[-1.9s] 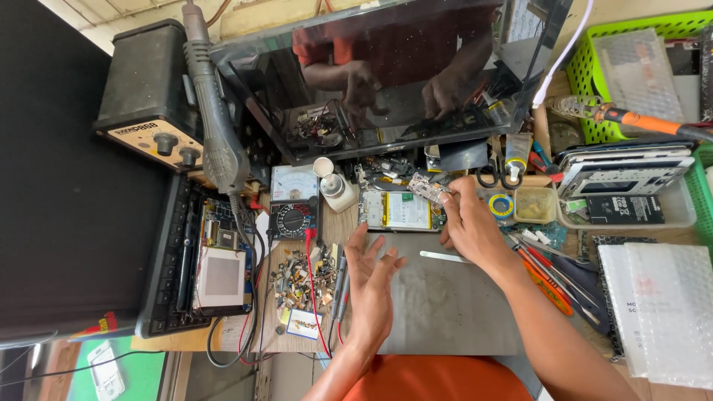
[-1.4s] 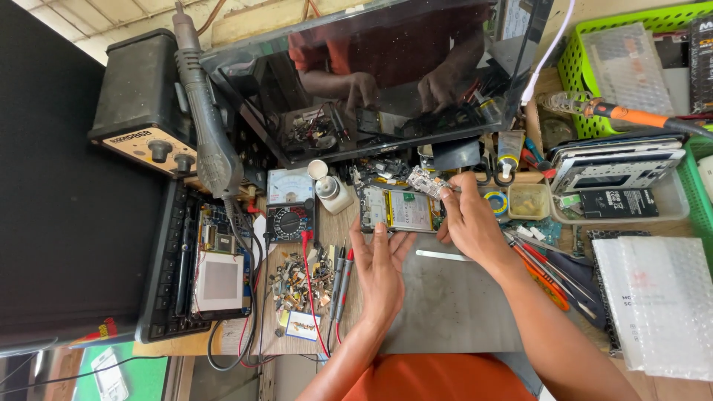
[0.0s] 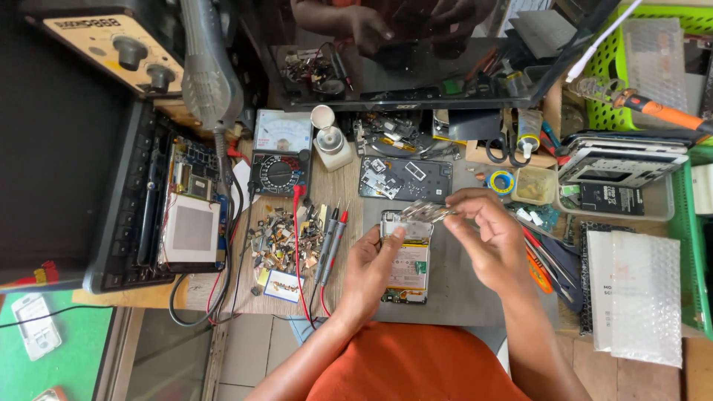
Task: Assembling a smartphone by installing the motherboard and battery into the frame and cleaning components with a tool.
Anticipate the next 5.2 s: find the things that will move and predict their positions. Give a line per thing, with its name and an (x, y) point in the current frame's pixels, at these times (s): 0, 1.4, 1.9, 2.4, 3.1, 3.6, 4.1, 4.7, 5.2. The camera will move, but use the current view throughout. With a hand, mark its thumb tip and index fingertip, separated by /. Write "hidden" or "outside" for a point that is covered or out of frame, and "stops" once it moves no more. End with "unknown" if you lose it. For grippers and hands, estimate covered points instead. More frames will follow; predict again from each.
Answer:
smartphone motherboard: (426, 213) (410, 227) stops
left hand: (405, 228)/(411, 239) (413, 250)/(411, 231) (413, 250)/(412, 235) (387, 233)/(392, 227) (383, 231)/(388, 223) (384, 237)/(399, 235) (383, 234)/(402, 260) stops
right hand: (449, 220)/(448, 212) (431, 228)/(435, 228) (431, 229)/(433, 227) (431, 232)/(431, 217) (451, 228)/(435, 215) (433, 228)/(431, 214) stops

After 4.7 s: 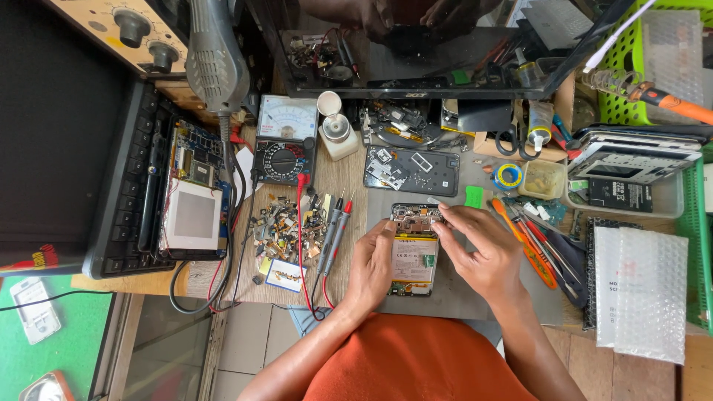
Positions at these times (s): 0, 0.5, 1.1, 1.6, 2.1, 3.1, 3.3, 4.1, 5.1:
smartphone motherboard: (416, 219) (417, 220) (415, 220) (417, 223) (418, 222) (415, 223) (414, 224) (416, 235) (419, 233)
left hand: (389, 224)/(406, 252) (389, 224)/(405, 254) (388, 225)/(404, 249) (392, 230)/(406, 253) (389, 231)/(404, 255) (395, 227)/(402, 253) (399, 227)/(399, 255) (418, 230)/(416, 234) (412, 223)/(419, 225)
right hand: (437, 222)/(439, 208) (436, 224)/(442, 208) (441, 219)/(440, 211) (446, 215)/(445, 207) (449, 212)/(445, 207) (442, 216)/(436, 215) (440, 217)/(435, 216) (436, 225)/(429, 218) (435, 227)/(430, 214)

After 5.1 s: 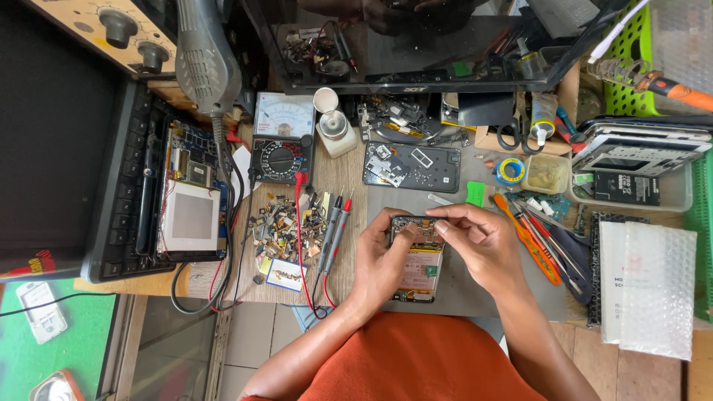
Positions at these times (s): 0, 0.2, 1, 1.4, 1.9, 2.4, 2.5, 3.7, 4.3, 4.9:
smartphone motherboard: (418, 232) (418, 231) (420, 241) (422, 240) (420, 244) (427, 245) (426, 245) (431, 243) (439, 241) (429, 241)
smartphone frame with battery: (418, 260) (418, 259) (420, 270) stops
left hand: (411, 222)/(418, 224) (417, 231)/(422, 224) (406, 229)/(424, 232) (409, 227)/(428, 224) (412, 232)/(431, 227) (416, 231)/(433, 236) (416, 231)/(434, 238) (408, 239)/(419, 247) (413, 239)/(422, 247) (414, 237)/(428, 232)
right hand: (434, 226)/(429, 213) (431, 225)/(429, 213) (428, 230)/(427, 227) (433, 230)/(425, 220) (430, 239)/(426, 232) (425, 235)/(433, 225) (425, 236)/(434, 226) (427, 233)/(430, 229) (428, 236)/(430, 228) (441, 223)/(434, 219)

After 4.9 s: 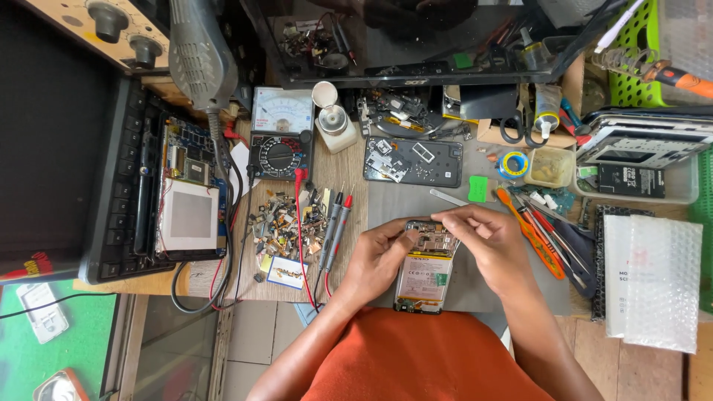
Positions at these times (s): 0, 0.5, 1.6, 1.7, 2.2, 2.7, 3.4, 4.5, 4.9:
smartphone motherboard: (431, 237) (427, 235) (427, 233) (428, 232) (431, 236) (437, 240) (442, 247) (440, 236) (439, 231)
smartphone frame with battery: (426, 267) (424, 268) (426, 264) (427, 264) (432, 267) (434, 270) (437, 276) (434, 269) (435, 267)
left hand: (416, 233)/(430, 228) (433, 241)/(432, 223) (412, 237)/(420, 225) (413, 237)/(420, 226) (416, 243)/(425, 229) (424, 244)/(434, 228) (431, 243)/(441, 239) (418, 238)/(430, 234) (429, 239)/(438, 222)
right hand: (444, 219)/(436, 215) (436, 230)/(435, 215) (445, 231)/(443, 207) (442, 234)/(443, 209) (434, 226)/(434, 211) (427, 231)/(425, 221) (433, 239)/(432, 231) (436, 244)/(428, 222) (435, 235)/(430, 215)

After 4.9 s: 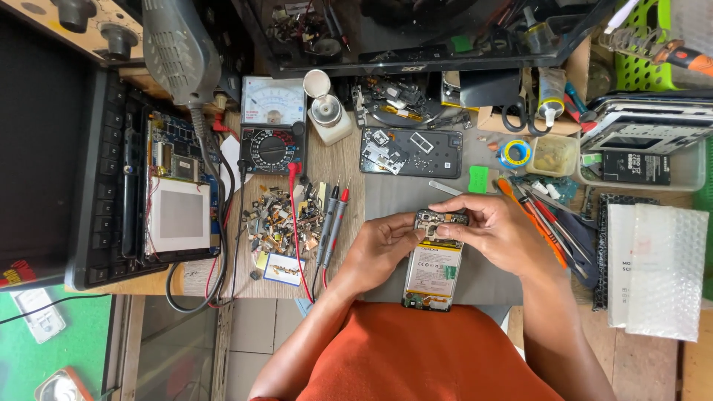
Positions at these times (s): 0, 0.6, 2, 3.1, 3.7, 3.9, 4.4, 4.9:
left hand: (428, 233)/(437, 215) (426, 235)/(432, 219) (426, 233)/(421, 220) (419, 229)/(416, 215) (423, 233)/(421, 221) stops
right hand: (435, 229)/(429, 208) (441, 230)/(434, 207) (462, 230)/(458, 211) (457, 240)/(457, 220) (454, 239)/(461, 225) (459, 242)/(461, 226) stops

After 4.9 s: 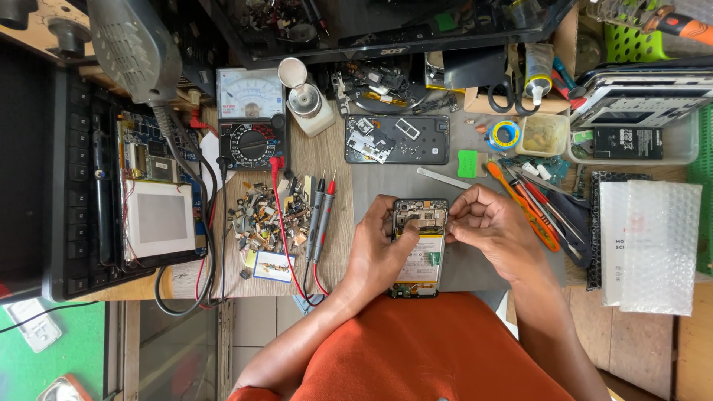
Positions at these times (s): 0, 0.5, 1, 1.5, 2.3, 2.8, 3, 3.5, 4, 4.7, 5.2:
smartphone motherboard: (421, 216) (420, 217) (420, 218) (422, 217) (429, 228) (430, 230) (429, 230) (430, 230) (426, 226) (430, 230) (432, 230)
left hand: (412, 222)/(410, 210) (413, 224)/(411, 211) (412, 225)/(411, 210) (413, 226)/(411, 212) (420, 239)/(417, 226) (420, 240)/(419, 226) (418, 239)/(417, 225) (418, 241)/(417, 227) (413, 236)/(413, 222) (419, 240)/(418, 228) (422, 241)/(420, 227)
right hand: (450, 235)/(450, 213) (450, 230)/(451, 212) (449, 223)/(450, 212) (450, 219)/(449, 210) (458, 221)/(456, 213) (458, 224)/(457, 215) (456, 224)/(454, 217) (458, 227)/(455, 218) (458, 226)/(451, 209) (462, 229)/(458, 208) (465, 229)/(461, 208)

